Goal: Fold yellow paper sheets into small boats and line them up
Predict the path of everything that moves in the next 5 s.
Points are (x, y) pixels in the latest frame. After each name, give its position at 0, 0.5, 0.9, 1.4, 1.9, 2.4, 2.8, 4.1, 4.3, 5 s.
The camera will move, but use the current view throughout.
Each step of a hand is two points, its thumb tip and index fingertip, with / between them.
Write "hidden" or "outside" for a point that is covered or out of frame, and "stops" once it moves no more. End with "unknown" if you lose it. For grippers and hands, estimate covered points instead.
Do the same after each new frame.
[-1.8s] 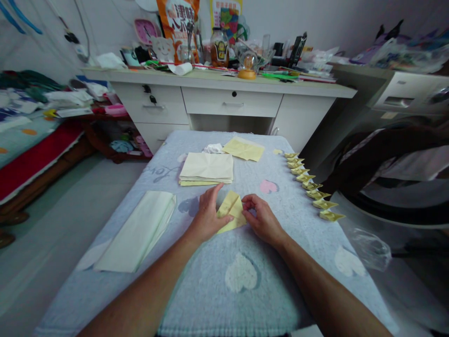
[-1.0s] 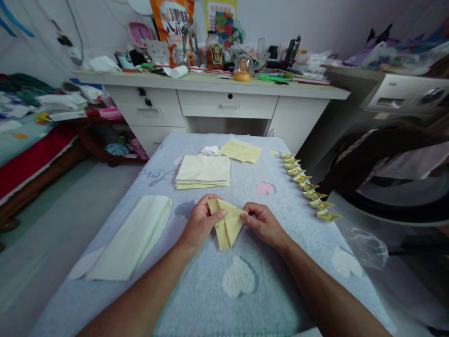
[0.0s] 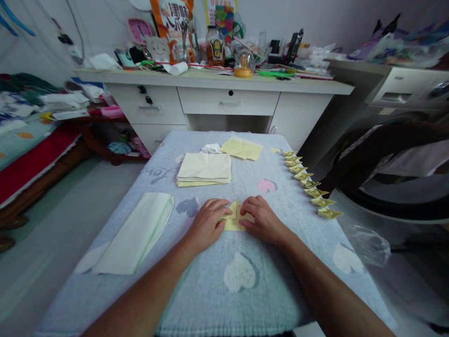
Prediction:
folded yellow paper sheet: (235, 218) (235, 218) (235, 217) (236, 218) (237, 218) (236, 218) (236, 216) (237, 218) (236, 218) (237, 206)
left hand: (223, 221)/(233, 214) (231, 233)/(236, 218) (229, 225)/(234, 220) (228, 216)/(227, 221) (225, 215)/(221, 217) (222, 215)/(228, 211) (227, 218)/(230, 217) (216, 219)/(218, 214) (216, 218)/(219, 214) (233, 213)/(233, 204)
right hand: (241, 223)/(241, 216) (242, 230)/(241, 219) (245, 223)/(240, 221) (244, 215)/(245, 217) (247, 213)/(250, 214) (249, 213)/(252, 208) (243, 215)/(243, 217) (260, 208)/(261, 200) (249, 211)/(253, 204) (250, 202)/(254, 190)

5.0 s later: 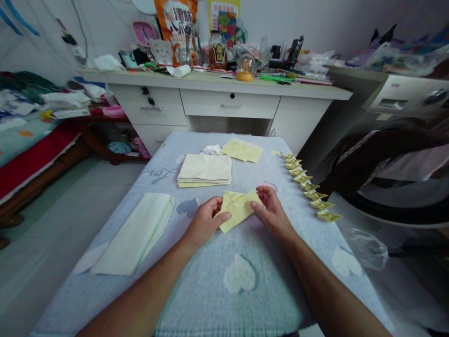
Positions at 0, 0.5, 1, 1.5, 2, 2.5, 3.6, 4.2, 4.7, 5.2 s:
folded yellow paper sheet: (237, 208) (246, 208) (258, 198) (235, 217) (237, 216) (235, 212) (234, 213) (233, 212) (236, 211) (238, 210)
left hand: (233, 214)/(233, 206) (239, 227)/(242, 207) (237, 226)/(237, 212) (227, 225)/(238, 218) (229, 228)/(229, 230) (226, 218)/(224, 224) (221, 219)/(219, 222) (219, 221)/(220, 219) (226, 227)/(241, 221) (229, 228)/(240, 221)
right hand: (250, 203)/(254, 192) (246, 212)/(239, 206) (255, 202)/(254, 197) (244, 222)/(238, 217) (249, 225)/(242, 218) (249, 211)/(249, 211) (248, 207)/(253, 210) (248, 207)/(253, 210) (248, 206)/(253, 209) (252, 202)/(254, 202)

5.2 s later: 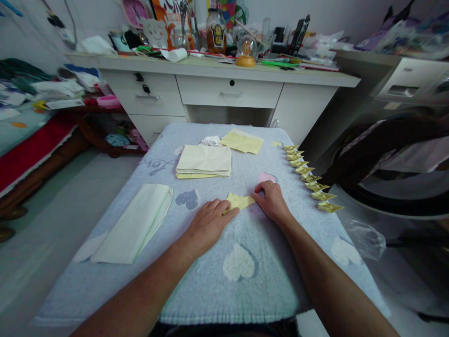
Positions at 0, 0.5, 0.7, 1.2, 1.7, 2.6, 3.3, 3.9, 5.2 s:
left hand: (229, 219)/(240, 213) (229, 219)/(239, 213) (227, 220)/(235, 216) (211, 227)/(221, 222) (222, 226)/(229, 221) (232, 216)/(234, 209) (230, 209)/(235, 205) (234, 212)/(237, 205) (240, 214)/(237, 208)
right hand: (252, 193)/(255, 194) (243, 207)/(239, 209) (241, 206)/(239, 207) (229, 207)/(239, 205) (227, 208)/(238, 204) (261, 194)/(262, 192) (237, 208)/(236, 201) (242, 197)/(241, 202) (238, 209)/(243, 209)

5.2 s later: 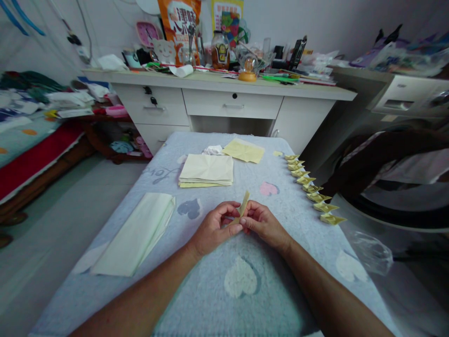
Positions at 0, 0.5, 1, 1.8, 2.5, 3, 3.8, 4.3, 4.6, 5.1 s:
folded yellow paper sheet: (243, 208) (240, 213) (238, 212) (247, 211) (240, 219) (248, 221) (245, 226) (241, 222) (241, 223) (237, 223)
left hand: (242, 226)/(239, 219) (241, 225)/(239, 217) (239, 222)/(236, 215) (236, 226)/(237, 208) (234, 230)/(236, 197) (241, 235)/(242, 204) (237, 211)/(241, 212) (234, 207)/(235, 211) (236, 209)/(235, 215) (234, 208)/(232, 213)
right hand: (240, 220)/(246, 220) (240, 222)/(245, 219) (241, 220)/(243, 217) (246, 217)/(246, 209) (246, 223)/(241, 214) (245, 218)/(242, 215) (244, 216)/(242, 217) (243, 214)/(242, 214) (243, 213)/(242, 214) (244, 211)/(244, 218)

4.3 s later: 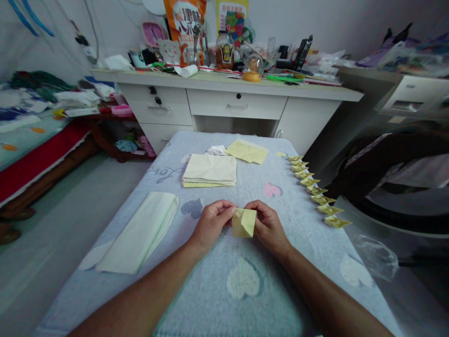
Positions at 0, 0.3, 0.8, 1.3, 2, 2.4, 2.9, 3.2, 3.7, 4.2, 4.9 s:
folded yellow paper sheet: (244, 223) (245, 224) (240, 224) (239, 226) (243, 220) (241, 210) stops
left hand: (237, 208)/(238, 212) (239, 210)/(238, 216) (238, 209)/(235, 214) (236, 209)/(235, 216) (239, 214)/(236, 197) (241, 216)/(232, 196) (238, 214)/(236, 212) (238, 214)/(241, 213) (239, 215)/(238, 210) (239, 218)/(240, 216) (232, 224)/(245, 218)
right hand: (246, 215)/(245, 215) (247, 215)/(246, 216) (247, 212)/(248, 220) (244, 215)/(245, 221) (246, 208)/(249, 215) (247, 208)/(250, 206) (245, 217)/(239, 209) (246, 217)/(242, 214) (247, 219)/(243, 218) (246, 220)/(241, 220) (248, 216)/(246, 216)

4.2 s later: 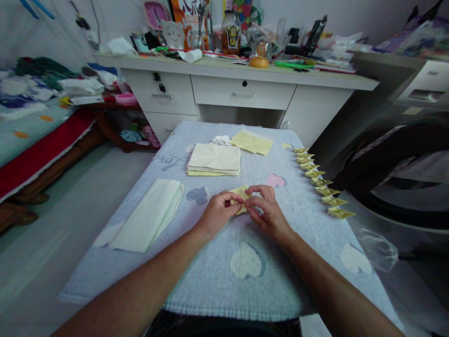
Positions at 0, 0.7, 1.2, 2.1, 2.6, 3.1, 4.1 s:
folded yellow paper sheet: (241, 198) (243, 197) (243, 198) (244, 195) (244, 197) (246, 202) (242, 207)
left hand: (243, 205)/(244, 204) (236, 210)/(249, 206) (243, 215)/(249, 208) (243, 203)/(245, 204) (242, 201)/(240, 193) (236, 202)/(243, 198) (243, 203)/(239, 203)
right hand: (250, 207)/(245, 207) (252, 203)/(250, 203) (252, 201)/(251, 201) (249, 203)/(247, 199) (249, 203)/(245, 198) (251, 201)/(249, 203) (241, 214)/(249, 207)

